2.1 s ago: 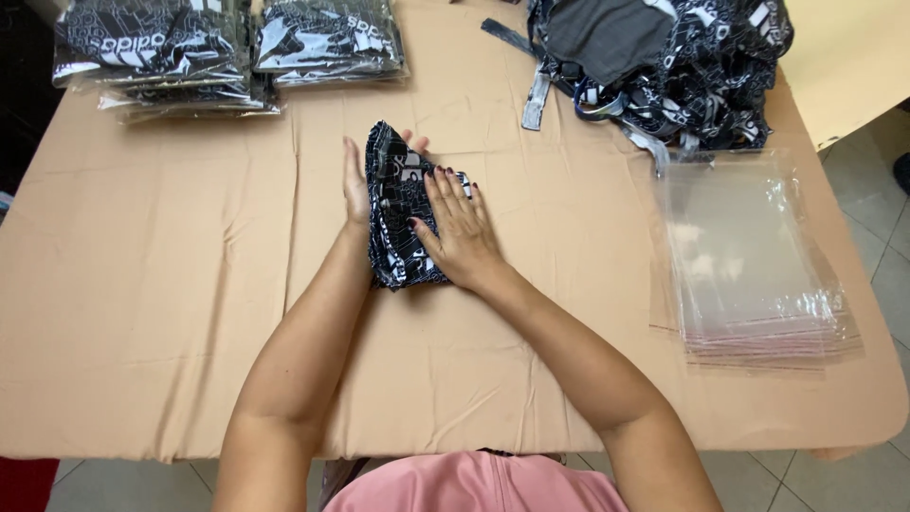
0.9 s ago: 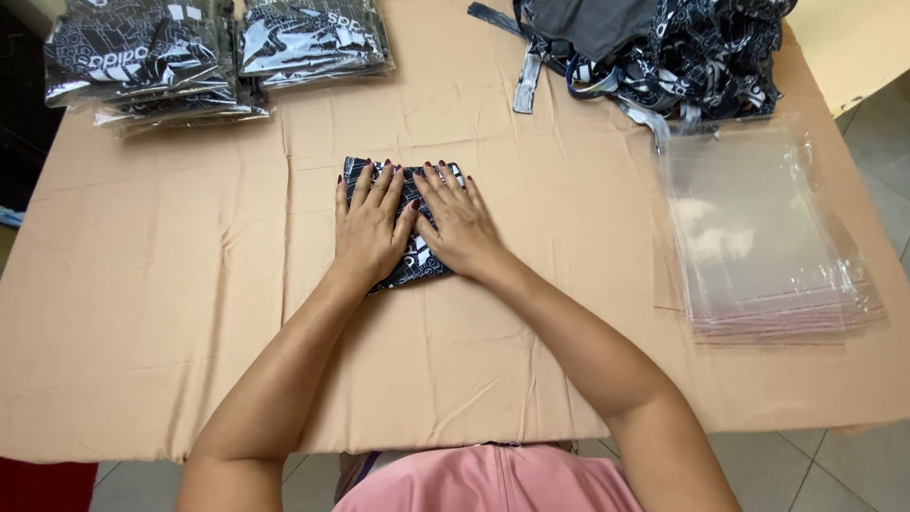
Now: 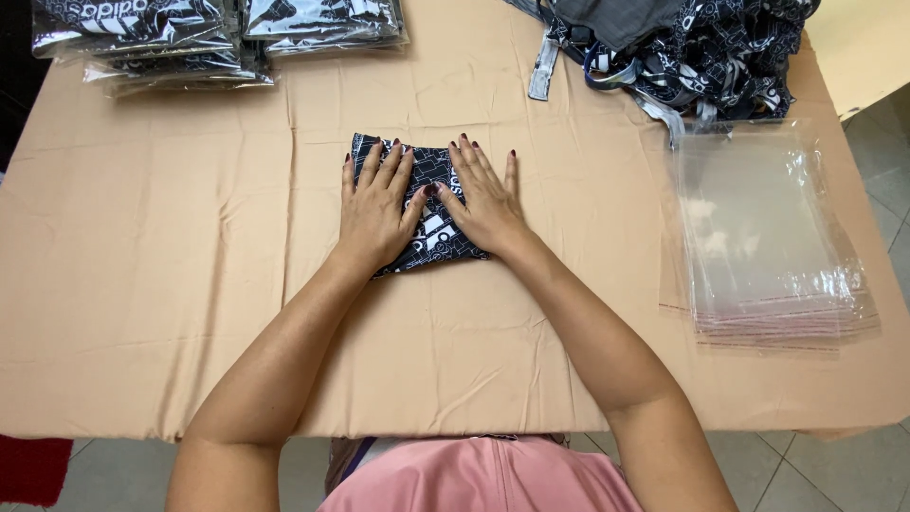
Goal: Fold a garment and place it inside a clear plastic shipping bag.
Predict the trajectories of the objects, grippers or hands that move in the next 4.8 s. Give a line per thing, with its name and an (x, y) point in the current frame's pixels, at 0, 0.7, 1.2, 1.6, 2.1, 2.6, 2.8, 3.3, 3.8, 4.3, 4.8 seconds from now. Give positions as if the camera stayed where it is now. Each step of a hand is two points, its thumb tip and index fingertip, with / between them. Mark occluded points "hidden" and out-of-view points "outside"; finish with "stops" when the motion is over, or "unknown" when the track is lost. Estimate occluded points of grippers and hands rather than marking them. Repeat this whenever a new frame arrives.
black and white Adidas-print garment: (418, 205) (418, 204) (415, 205) (415, 204) (417, 204) (431, 175) (428, 162) (420, 187) (423, 196) (428, 192) (433, 191)
left hand: (427, 190)/(411, 154) (427, 190)/(410, 154) (438, 199)/(426, 158) (425, 280)/(441, 211) (425, 229)/(447, 198) (417, 164)/(421, 155) (397, 139)/(404, 147) (395, 177)/(376, 164) (407, 159)/(404, 123) (419, 187)/(418, 146) (422, 182)/(415, 146)
right hand: (437, 183)/(450, 145) (443, 181)/(459, 143) (448, 175)/(457, 142) (490, 149)/(479, 123) (491, 151)/(478, 126) (523, 138)/(511, 106) (515, 137)/(476, 117) (460, 166)/(469, 125) (443, 150)/(455, 111) (424, 177)/(425, 147) (576, 140)/(624, 102)

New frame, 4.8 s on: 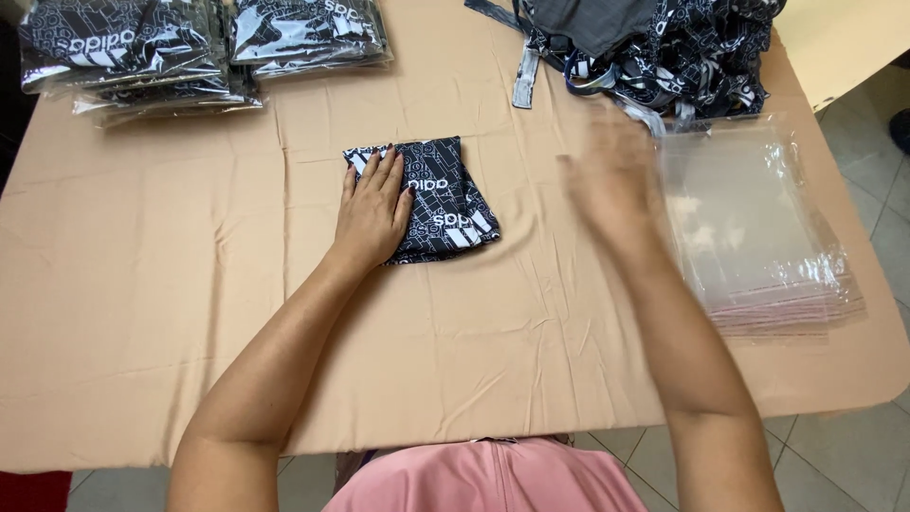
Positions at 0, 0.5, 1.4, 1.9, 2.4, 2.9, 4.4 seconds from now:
black and white Adidas-print garment: (422, 201) (422, 204) (423, 204) (424, 205) (421, 199) (409, 202) (545, 160)
clear plastic bag: (741, 225) (742, 225) (748, 222) (627, 200) (570, 191) (570, 191) (565, 198)
left hand: (410, 192)/(403, 158) (411, 196)/(403, 162) (412, 196)/(405, 164) (413, 197)/(405, 164) (411, 189)/(403, 157) (374, 202)/(342, 212) (489, 206)/(495, 172)
right hand: (556, 146)/(600, 108) (662, 197)/(695, 174) (693, 185)/(699, 185) (565, 166)/(572, 135) (448, 174)/(480, 168) (429, 196)/(474, 191) (555, 165)/(556, 146)

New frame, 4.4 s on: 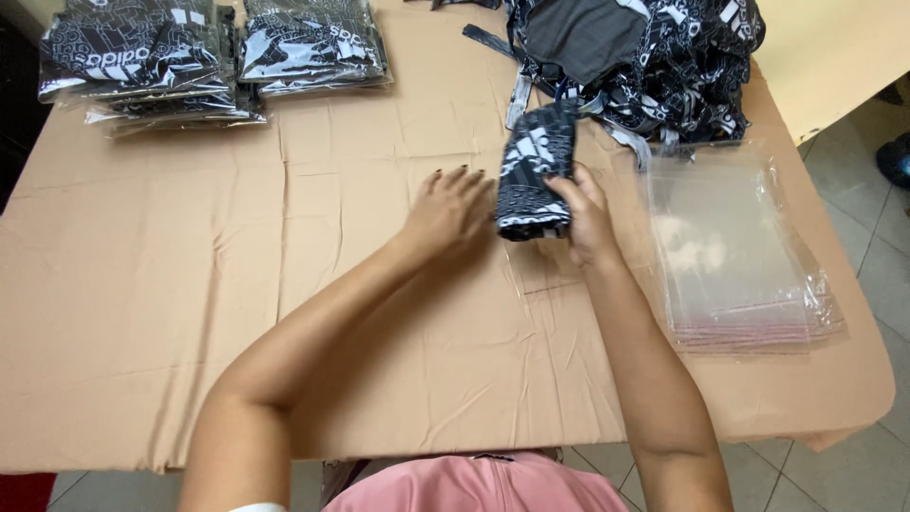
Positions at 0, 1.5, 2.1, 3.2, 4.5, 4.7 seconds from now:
black and white Adidas-print garment: (537, 174) (503, 201) (503, 202) (476, 252) (490, 225) (482, 235)
clear plastic bag: (557, 210) (423, 170) (428, 165) (430, 161) (450, 143) (446, 152)
left hand: (484, 217)/(491, 185) (448, 249)/(450, 234) (453, 227)/(459, 219) (411, 198)/(412, 193) (439, 202)/(454, 176) (449, 216)/(463, 188)
right hand: (547, 178)/(548, 160) (500, 211)/(502, 195) (500, 210)/(504, 194) (499, 270)/(488, 239) (503, 243)/(495, 211) (490, 252)/(478, 221)

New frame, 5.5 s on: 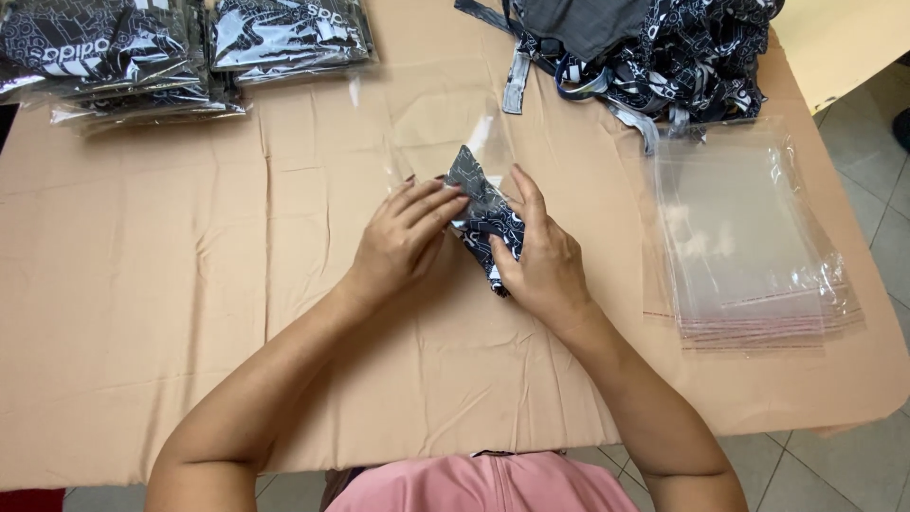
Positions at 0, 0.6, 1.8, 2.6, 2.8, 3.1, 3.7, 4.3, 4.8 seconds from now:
black and white Adidas-print garment: (486, 222) (484, 217) (483, 213) (483, 220) (480, 220) (479, 215) (468, 213) (472, 227) (454, 208)
clear plastic bag: (439, 141) (458, 143) (438, 166) (454, 164) (454, 165) (444, 163) (437, 177) stops
left hand: (448, 227)/(468, 200) (441, 213)/(394, 160) (453, 251)/(433, 183) (437, 229)/(408, 164) (437, 216)/(442, 172) (459, 240)/(477, 203) (446, 254)/(456, 206) (448, 280)/(463, 237) (447, 280)/(465, 242)
right hand: (496, 242)/(514, 168) (501, 235)/(495, 196) (497, 230)/(499, 224) (500, 234)/(495, 224) (491, 236)/(489, 226) (492, 228)/(490, 223) (463, 241)/(478, 204) (448, 299)/(448, 248) (449, 279)/(438, 235)

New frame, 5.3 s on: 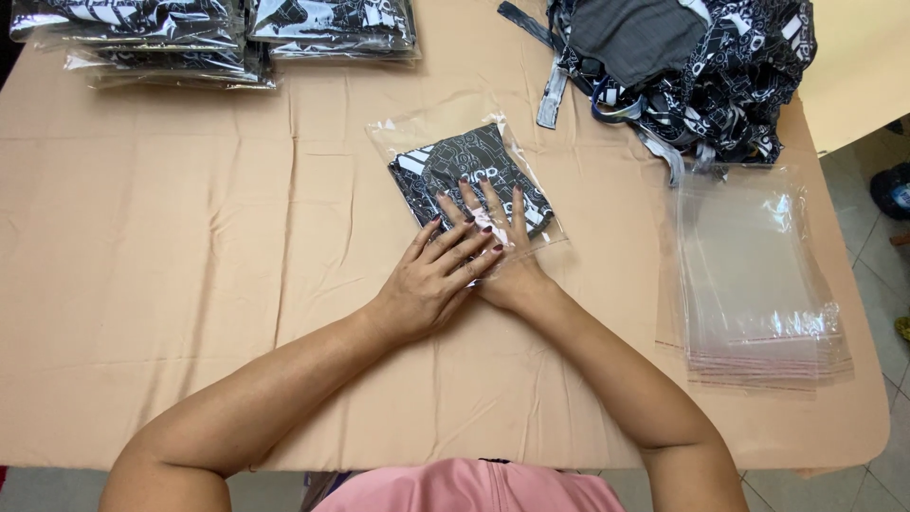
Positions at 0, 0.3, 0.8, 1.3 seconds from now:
black and white Adidas-print garment: (468, 188) (462, 178) (457, 165) (465, 181)
clear plastic bag: (465, 188) (465, 189) (468, 187) (478, 206)
right hand: (447, 261)/(430, 217) (446, 239)/(431, 184) (432, 225)/(427, 165) (432, 233)/(432, 179)

